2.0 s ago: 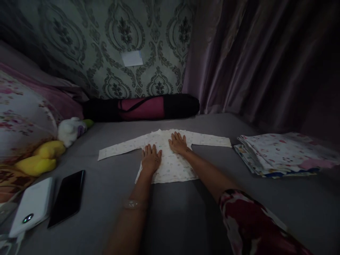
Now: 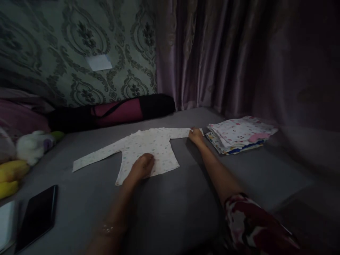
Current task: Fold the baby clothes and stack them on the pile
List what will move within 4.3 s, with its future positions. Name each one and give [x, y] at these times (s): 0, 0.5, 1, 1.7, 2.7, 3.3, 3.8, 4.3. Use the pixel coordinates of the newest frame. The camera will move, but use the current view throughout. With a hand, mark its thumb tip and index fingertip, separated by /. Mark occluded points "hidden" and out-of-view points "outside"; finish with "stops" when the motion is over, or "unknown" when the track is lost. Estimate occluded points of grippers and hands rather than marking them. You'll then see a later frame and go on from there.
left hand: [153, 160]/[155, 159] [164, 157]/[162, 150] [163, 154]/[163, 150] [168, 136]/[167, 131] [142, 130]/[146, 133] [142, 134]/[142, 128] [138, 135]/[140, 130] [134, 138]/[132, 130]
right hand: [190, 132]/[189, 130] [194, 132]/[196, 129] unknown

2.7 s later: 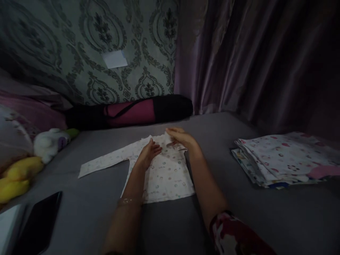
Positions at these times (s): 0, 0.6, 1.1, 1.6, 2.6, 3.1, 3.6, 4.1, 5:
left hand: [153, 138]/[157, 140] [153, 142]/[153, 135] [148, 143]/[151, 136] [144, 145]/[142, 136] [143, 167]/[144, 160] [142, 165]/[142, 158] [139, 163]/[140, 157] [134, 163]/[137, 158] [135, 164]/[137, 159]
right hand: [166, 129]/[166, 130] [188, 125]/[189, 127] [177, 136]/[175, 136] [170, 141]/[177, 135] [167, 144]/[173, 137] [154, 148]/[157, 141] [146, 148]/[151, 140] [136, 150]/[142, 142] [139, 141]/[144, 136]

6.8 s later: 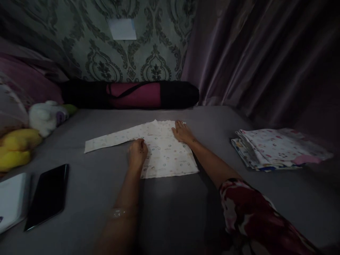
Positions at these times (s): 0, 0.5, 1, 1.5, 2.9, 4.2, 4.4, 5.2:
left hand: [143, 143]/[144, 141] [141, 145]/[144, 140] [143, 145]/[145, 139] [148, 145]/[149, 137] [150, 144]/[149, 138] [150, 144]/[150, 138] [151, 145]/[148, 139] [151, 145]/[147, 139]
right hand: [173, 129]/[176, 123] [173, 140]/[172, 131] [173, 149]/[172, 140] [124, 130]/[126, 133] [149, 106]/[149, 106] [169, 128]/[170, 121] [166, 131]/[167, 125] [152, 133]/[153, 126]

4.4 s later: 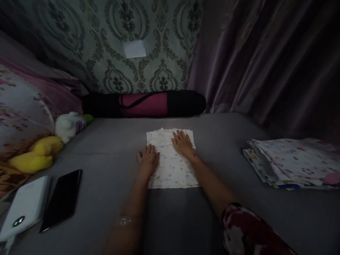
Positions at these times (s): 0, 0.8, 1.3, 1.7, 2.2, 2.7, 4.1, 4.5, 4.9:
left hand: [157, 154]/[155, 147] [157, 153]/[153, 147] [152, 154]/[153, 147] [145, 153]/[145, 146] [142, 150]/[144, 145] [144, 151]/[144, 143] [153, 155]/[156, 148] stops
right hand: [172, 139]/[173, 133] [159, 141]/[160, 134] [154, 139]/[156, 133] [149, 142]/[151, 135] [141, 140]/[144, 134] [145, 137]/[147, 132] [168, 134]/[171, 129] [180, 138]/[183, 132] [185, 136]/[188, 131]

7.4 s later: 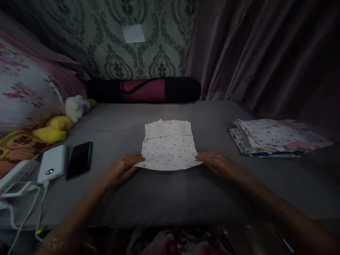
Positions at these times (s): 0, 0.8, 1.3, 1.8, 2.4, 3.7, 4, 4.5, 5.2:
white patterned long-sleeve baby shirt: [169, 145] [169, 131] stops
left hand: [138, 166]/[145, 160] [147, 125]/[148, 126] [148, 125]/[147, 126] [149, 125]/[145, 124] [166, 130]/[164, 124] [161, 129]/[153, 125] [157, 128]/[150, 125] [152, 124]/[149, 123] [150, 125]/[149, 125]
right hand: [204, 162]/[195, 161] [189, 121]/[188, 122] [189, 122]/[190, 124] [189, 122]/[190, 125] [167, 130]/[166, 124] [176, 127]/[181, 122] [181, 126]/[187, 121] [178, 126]/[183, 120] [171, 127]/[174, 121]

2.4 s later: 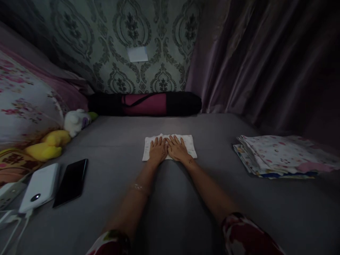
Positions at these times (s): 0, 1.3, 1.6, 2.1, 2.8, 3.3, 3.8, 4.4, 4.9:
left hand: [167, 145]/[165, 138] [162, 144]/[153, 139] [157, 144]/[150, 139] [152, 139]/[150, 137] [151, 140]/[150, 139] [150, 140]/[149, 138] [148, 140]/[148, 137] [140, 141]/[142, 135] [138, 140]/[141, 135]
right hand: [169, 146]/[167, 138] [177, 142]/[182, 136] [183, 141]/[189, 135] [180, 141]/[184, 134] [173, 142]/[175, 136] [164, 143]/[168, 136] [159, 143]/[162, 135] [152, 144]/[156, 137] [144, 145]/[146, 138]

